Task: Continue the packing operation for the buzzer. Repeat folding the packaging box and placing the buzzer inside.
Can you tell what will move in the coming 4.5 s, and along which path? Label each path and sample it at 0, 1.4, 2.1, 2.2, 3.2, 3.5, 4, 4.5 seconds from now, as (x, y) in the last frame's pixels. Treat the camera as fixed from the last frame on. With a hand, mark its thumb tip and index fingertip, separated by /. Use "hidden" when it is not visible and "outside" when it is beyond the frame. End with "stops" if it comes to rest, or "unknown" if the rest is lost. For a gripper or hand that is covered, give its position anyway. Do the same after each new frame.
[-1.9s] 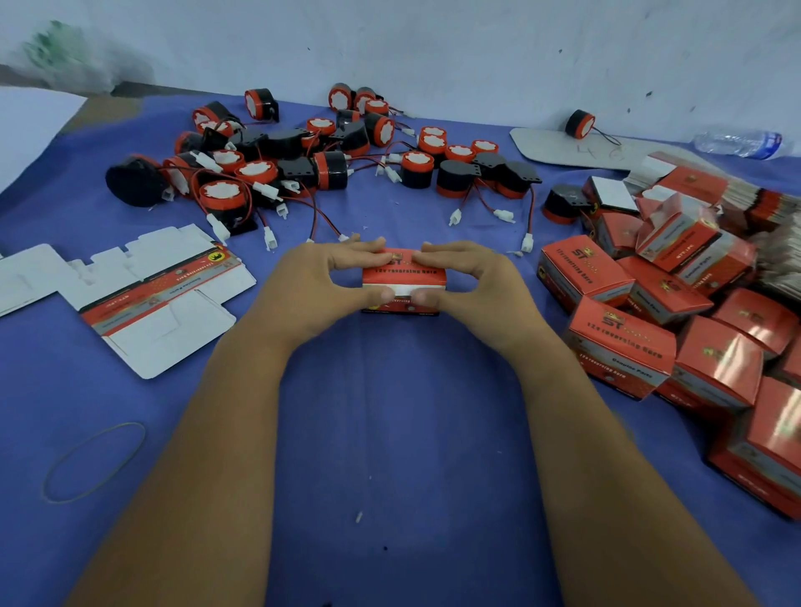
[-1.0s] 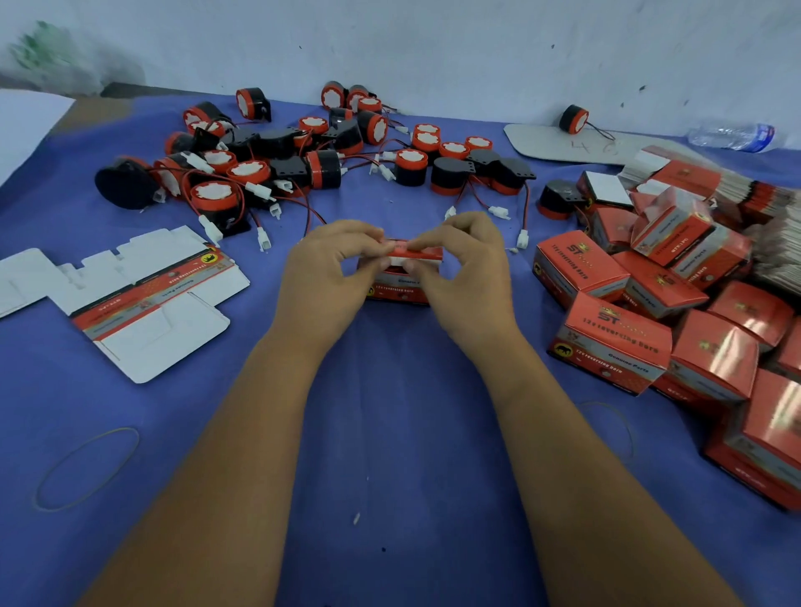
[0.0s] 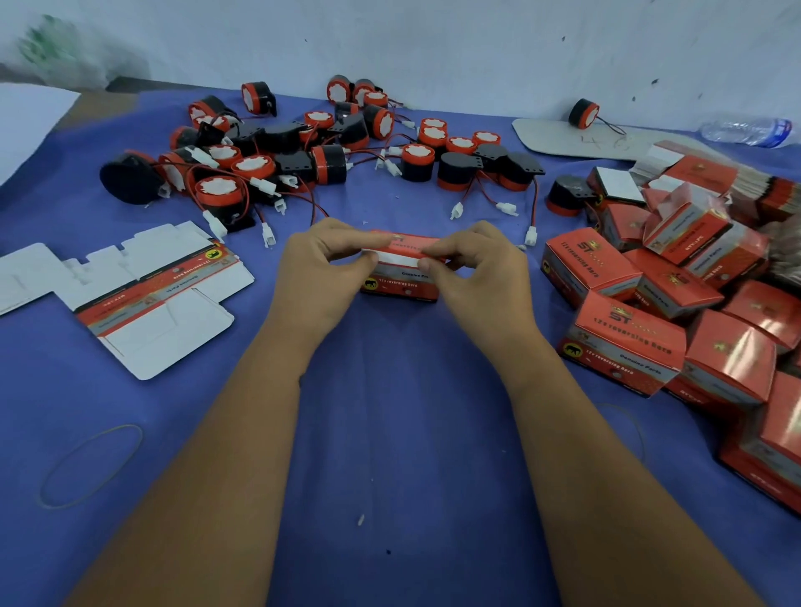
red packaging box: (403, 267) (562, 287) stops
red packaging box: (158, 295) (158, 295) (391, 293) (395, 289) (342, 207) (387, 230) (426, 218) (385, 205)
left hand: (370, 251)/(390, 227) (324, 214)/(344, 210) (382, 283)/(348, 246) (380, 270)/(362, 224) (381, 224)/(323, 115) (403, 257)/(393, 162) (445, 272)/(399, 153) (430, 252)/(347, 142)
right hand: (425, 258)/(422, 250) (394, 261)/(388, 224) (432, 261)/(443, 247) (435, 257)/(453, 232) (398, 254)/(377, 256) (429, 243)/(417, 253) (476, 224)/(463, 229) (431, 238)/(430, 239)

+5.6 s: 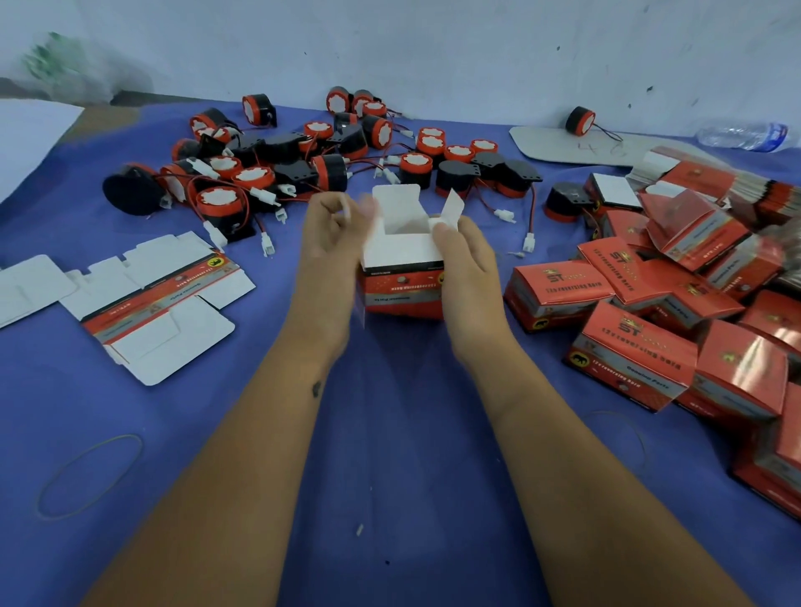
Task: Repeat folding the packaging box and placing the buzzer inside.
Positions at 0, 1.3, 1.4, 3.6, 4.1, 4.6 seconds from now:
red packaging box: (403, 263) (400, 280) (401, 280) (229, 222) (327, 225) (376, 265)
red and black wired buzzer: (255, 181) (255, 181) (255, 181) (300, 197) (412, 227) (364, 260)
left hand: (371, 196)/(363, 224) (379, 264)/(376, 212) (379, 265)/(379, 213) (241, 214)/(221, 231) (366, 244)/(313, 220) (367, 279)/(371, 236)
right hand: (433, 229)/(417, 233) (414, 260)/(416, 225) (413, 260)/(412, 227) (339, 195)/(343, 225) (503, 215)/(483, 224) (413, 238)/(419, 246)

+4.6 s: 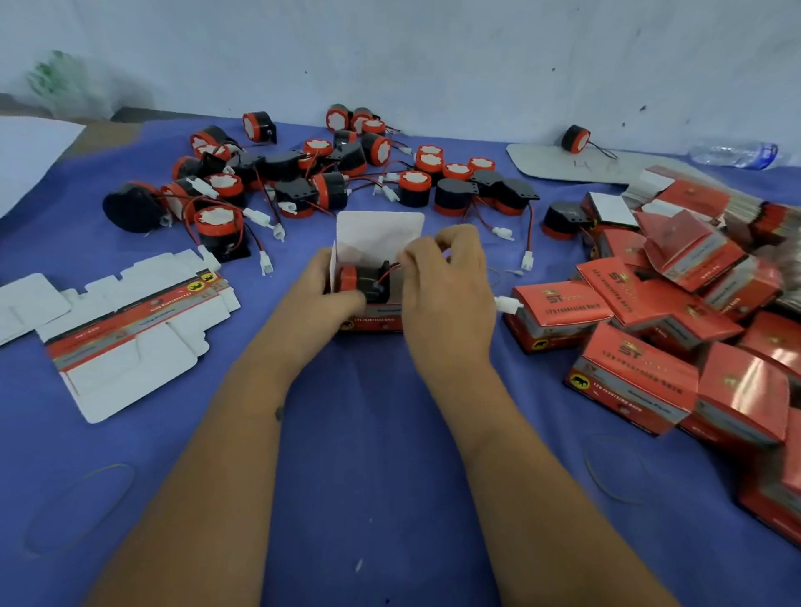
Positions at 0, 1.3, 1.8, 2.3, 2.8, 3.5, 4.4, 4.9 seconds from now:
red packaging box: (376, 285) (383, 266) (373, 273) (353, 275) (387, 287) (387, 282) (370, 295) (382, 293)
red and black wired buzzer: (363, 282) hidden hidden (332, 278) (366, 287) (360, 283) hidden hidden
left hand: (366, 299)/(370, 256) (344, 251)/(367, 278) (361, 266)/(368, 271) (347, 264)/(331, 249) (384, 274)/(384, 253) (372, 260)/(384, 250) (360, 288)/(365, 255) (357, 288)/(367, 258)
right hand: (413, 259)/(419, 267) (382, 266)/(396, 289) (390, 280)/(382, 286) (417, 264)/(415, 279) (406, 248)/(401, 230) (388, 278)/(373, 261) (387, 305)/(388, 267) (400, 280)/(397, 263)

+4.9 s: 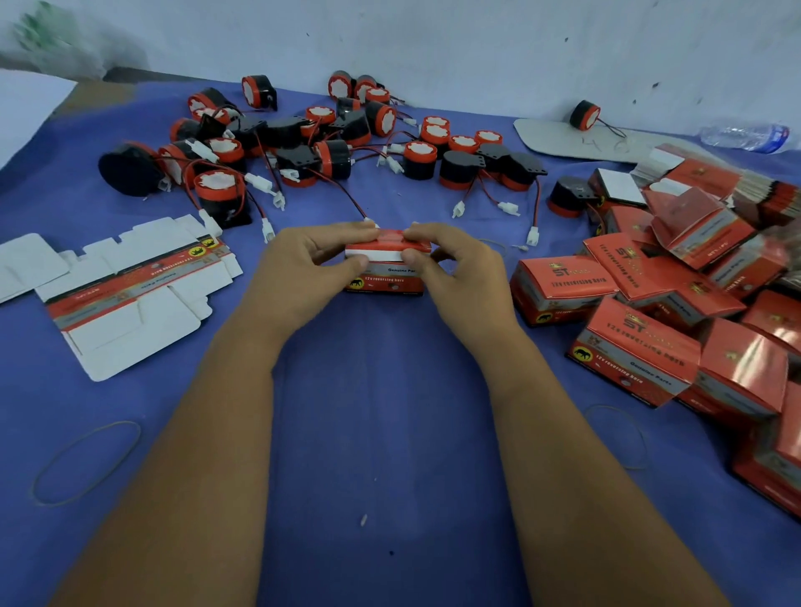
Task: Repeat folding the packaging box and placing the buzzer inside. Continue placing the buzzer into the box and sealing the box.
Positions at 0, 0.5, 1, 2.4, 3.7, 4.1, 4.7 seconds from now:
red packaging box: (387, 263) (389, 259) (398, 258) (399, 253) (582, 309) stops
red packaging box: (138, 289) (138, 289) (138, 289) (138, 289) (138, 289) (261, 261) (337, 300)
left hand: (363, 256)/(373, 226) (353, 248)/(370, 219) (372, 269)/(378, 238) (375, 263)/(369, 250) (282, 269)/(261, 243) (350, 260)/(343, 227) (367, 268)/(332, 234)
right hand: (406, 250)/(403, 233) (422, 251)/(411, 238) (418, 265)/(420, 248) (419, 257)/(430, 256) (522, 235)/(581, 239) (400, 266)/(407, 245) (377, 280)/(374, 269)

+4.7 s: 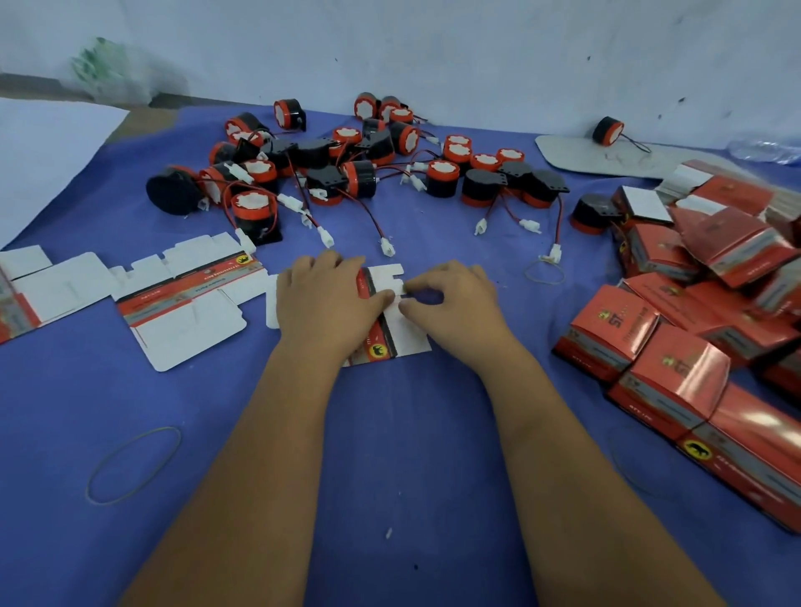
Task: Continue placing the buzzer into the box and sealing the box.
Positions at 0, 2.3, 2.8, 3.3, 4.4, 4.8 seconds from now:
red packaging box: (363, 315) (385, 201) (433, 236) (434, 256) (431, 276) (423, 270)
left hand: (391, 284)/(358, 251) (439, 243)/(337, 187) (440, 236)/(401, 190) (382, 213)/(402, 190) (405, 254)/(423, 237) (404, 227)/(414, 218)
right hand: (402, 297)/(398, 286) (433, 211)/(414, 188) unknown

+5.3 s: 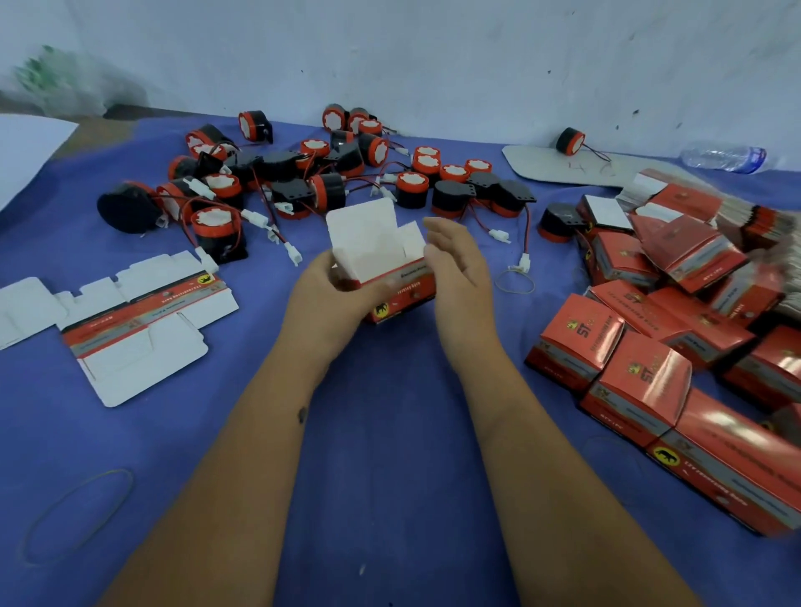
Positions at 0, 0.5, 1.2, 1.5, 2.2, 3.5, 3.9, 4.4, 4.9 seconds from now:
red packaging box: (384, 269) (364, 248) (328, 241) (341, 243) (380, 264) (389, 282) stops
red and black wired buzzer: (511, 196) (511, 196) (403, 309) (381, 324) (444, 235) (376, 287) stops
left hand: (394, 281)/(366, 250) (386, 277)/(343, 245) (360, 251)/(307, 238) (364, 269)/(317, 244) (406, 299)/(367, 251) (384, 271)/(380, 256) (388, 279)/(387, 252) (382, 274)/(371, 250) (376, 259)/(367, 246)
right hand: (425, 252)/(416, 228) (501, 244)/(502, 244) (481, 211)/(488, 237) (424, 263)/(419, 273) (425, 225)/(448, 206) (415, 235)/(380, 250) (406, 254)/(404, 236) (409, 280)/(415, 275) (416, 274)/(403, 251)

